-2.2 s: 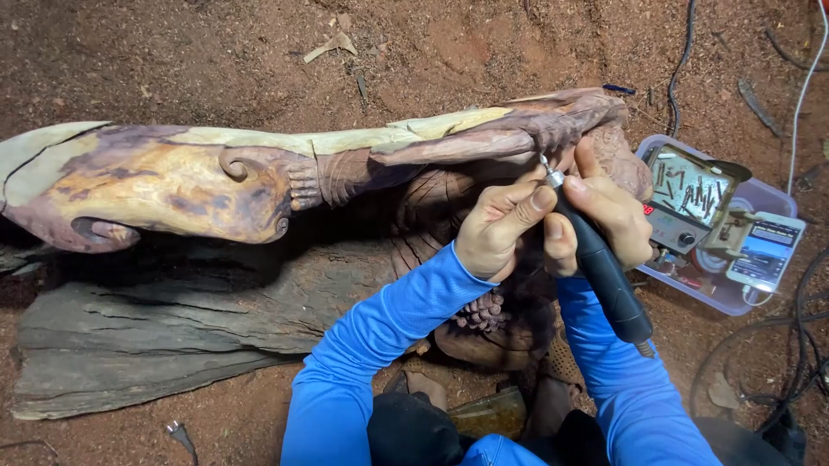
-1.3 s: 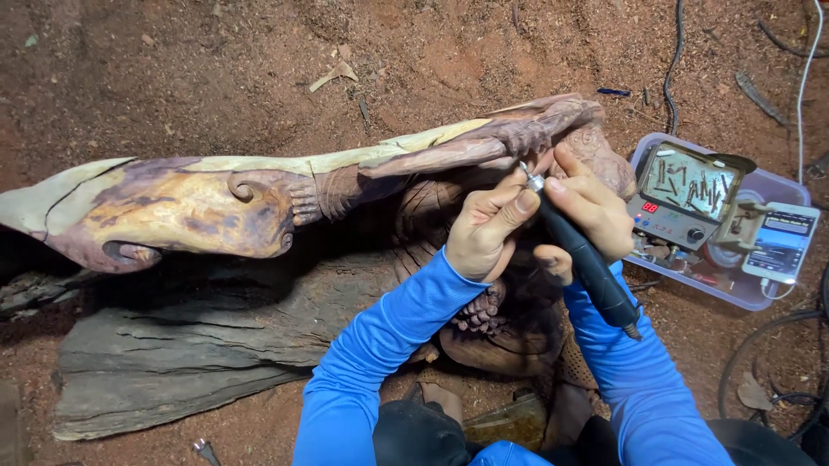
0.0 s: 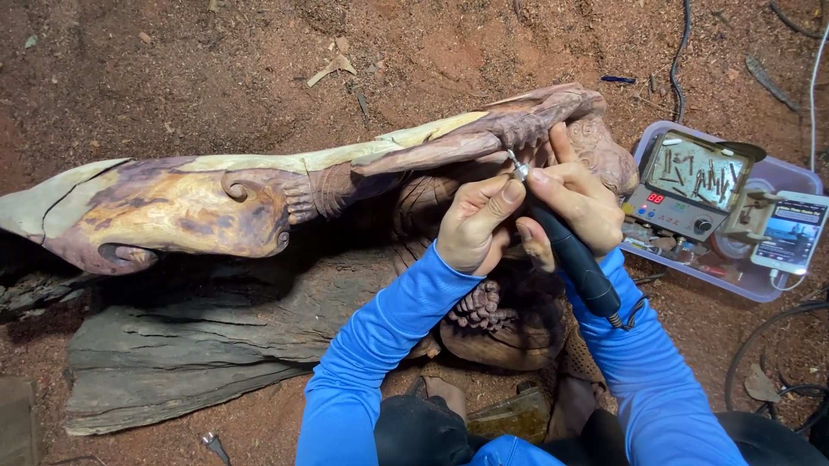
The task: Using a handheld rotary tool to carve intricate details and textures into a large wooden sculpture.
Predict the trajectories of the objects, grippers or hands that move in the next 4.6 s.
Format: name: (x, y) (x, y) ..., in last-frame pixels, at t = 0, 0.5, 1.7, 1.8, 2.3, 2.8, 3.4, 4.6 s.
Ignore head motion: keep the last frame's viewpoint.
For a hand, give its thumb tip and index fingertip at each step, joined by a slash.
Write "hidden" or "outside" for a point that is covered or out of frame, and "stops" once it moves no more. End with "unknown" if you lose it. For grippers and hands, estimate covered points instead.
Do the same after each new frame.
black rotary carving tool: (570, 249) (571, 249) (560, 246) (558, 244) (555, 245) stops
left hand: (518, 189)/(540, 204) (520, 185)/(545, 195) (510, 187)/(527, 171) (505, 186)/(521, 172) (506, 186)/(528, 178) (497, 182)/(518, 173) (504, 182)/(524, 173) (505, 182)/(524, 181)
right hand: (521, 214)/(530, 176) (522, 218)/(531, 176) (519, 231)/(536, 177) (516, 231)/(536, 173) (510, 228)/(519, 173) (500, 227)/(507, 180) (507, 219)/(513, 178) (507, 224)/(526, 174)

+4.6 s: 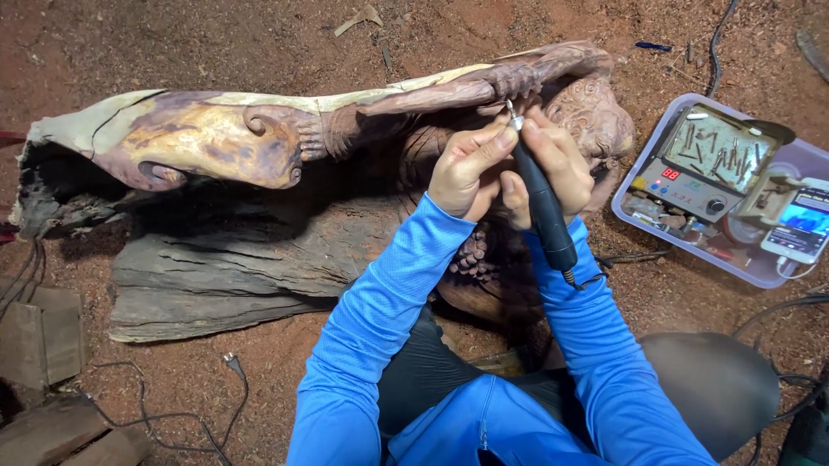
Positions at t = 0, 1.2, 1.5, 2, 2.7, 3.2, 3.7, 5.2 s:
black rotary carving tool: (543, 201) (542, 202) (541, 202) (543, 200) (542, 200) (544, 201) (577, 205) (534, 206)
left hand: (507, 138)/(526, 138) (512, 136)/(527, 152) (508, 132)/(524, 150) (509, 134)/(527, 150) (505, 135)/(527, 149) (506, 140)/(524, 151) (512, 151)/(536, 137) (491, 138)/(506, 163)
right hand: (503, 176)/(525, 128) (500, 174)/(522, 127) (497, 173)/(520, 128) (500, 172)/(522, 124) (499, 174)/(520, 127) (501, 176)/(521, 127) (530, 171)/(530, 136) (506, 161)/(513, 132)

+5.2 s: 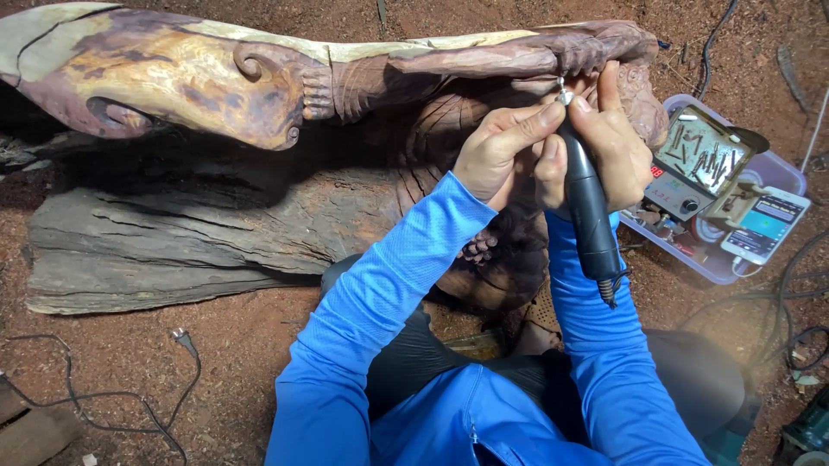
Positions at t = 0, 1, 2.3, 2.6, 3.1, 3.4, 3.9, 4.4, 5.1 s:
black rotary carving tool: (586, 194) (576, 195) (574, 186) (573, 185) (645, 194) (637, 188) (636, 181) (638, 182) (568, 202)
left hand: (551, 110)/(562, 142) (563, 135)/(559, 158) (557, 123)/(587, 124) (559, 120)/(588, 121) (577, 137)/(598, 135) (563, 125)/(583, 126) (558, 120)/(579, 132) (562, 119)/(585, 131) (559, 136)/(554, 165)
right hand: (559, 138)/(575, 106) (537, 183)/(549, 159) (522, 176)/(551, 146) (521, 176)/(554, 142) (595, 156)/(607, 122) (590, 135)/(600, 112) (589, 137)/(598, 106) (586, 130)/(604, 103) (544, 173)/(582, 124)

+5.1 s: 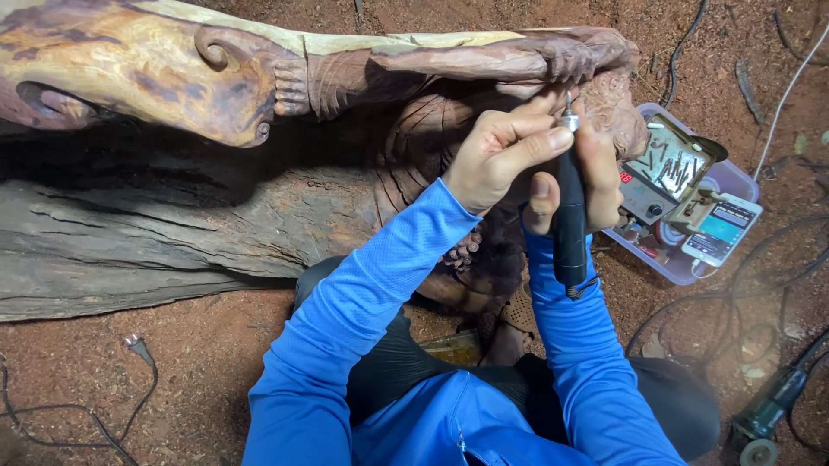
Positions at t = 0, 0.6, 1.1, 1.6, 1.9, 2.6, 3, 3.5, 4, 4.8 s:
black rotary carving tool: (569, 207) (570, 199) (560, 202) (572, 200) (570, 201) (568, 203) (570, 203) (572, 204) (573, 202) (596, 205)
left hand: (563, 138)/(556, 168) (551, 121)/(571, 127) (526, 122)/(538, 138) (540, 128)/(559, 128) (541, 127)/(560, 123) (542, 129)/(561, 126) (544, 129)/(561, 125) (548, 130)/(565, 126) (550, 130)/(567, 127) (569, 135)/(582, 145)
right hand: (545, 176)/(586, 126) (534, 153)/(582, 105) (564, 136)/(591, 116) (571, 136)/(597, 112) (570, 138)/(596, 113) (566, 138)/(592, 118) (566, 140)/(591, 116) (565, 143)/(592, 117) (559, 144)/(591, 115) (555, 162)/(588, 121)

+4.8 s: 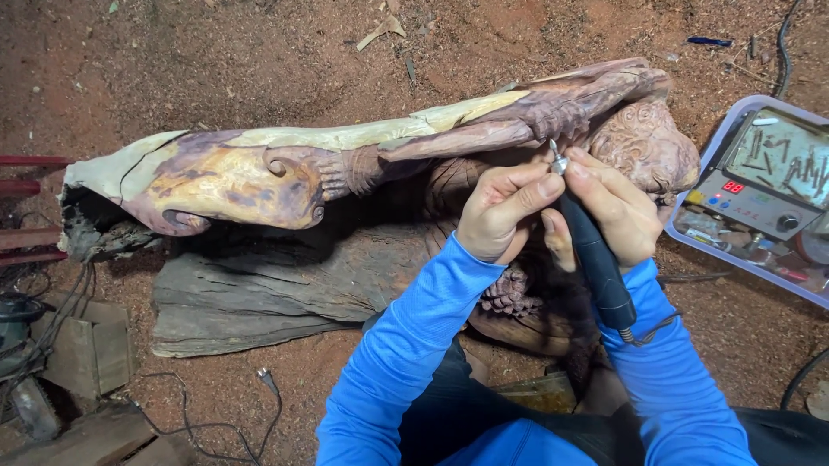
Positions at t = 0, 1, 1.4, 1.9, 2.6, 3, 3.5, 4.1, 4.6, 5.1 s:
left hand: (551, 186)/(566, 194) (551, 182)/(571, 186) (552, 178)/(573, 185) (551, 173)/(565, 184) (559, 181)/(574, 170) stops
right hand: (545, 212)/(566, 171) (546, 205)/(569, 166) (544, 202)/(566, 162) (542, 208)/(563, 166) (556, 228)/(574, 165) (548, 216)/(567, 165) stops

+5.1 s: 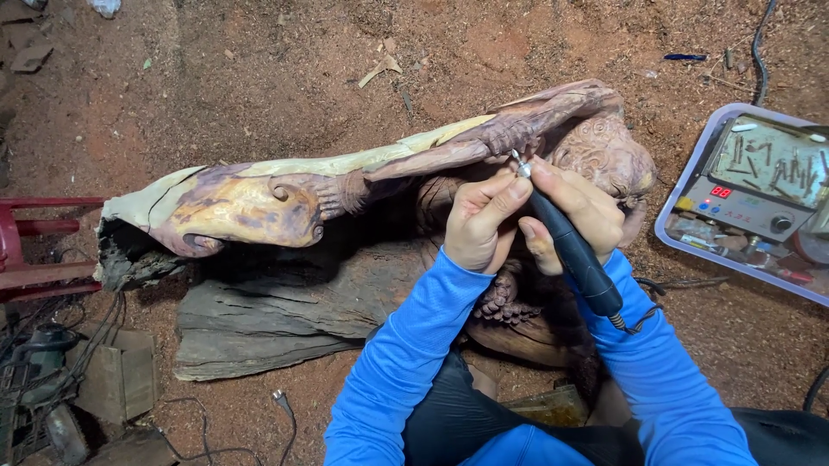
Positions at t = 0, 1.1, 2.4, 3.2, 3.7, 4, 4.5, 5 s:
black rotary carving tool: (573, 243) (566, 244) (563, 243) (599, 237) (591, 234) (588, 235) (561, 252) (536, 245)
left hand: (522, 187)/(541, 179) (519, 186)/(538, 180) (522, 186)/(538, 180) (525, 186)/(541, 180) (519, 182)/(535, 176) (520, 181)/(537, 173) (531, 190)/(543, 175) (510, 190)/(524, 202)
right hand: (521, 220)/(532, 171) (514, 227)/(527, 172) (516, 219)/(532, 168) (525, 201)/(530, 163) (524, 198)/(531, 163) (521, 198)/(531, 161) (518, 222)/(540, 176) (507, 212)/(537, 171)

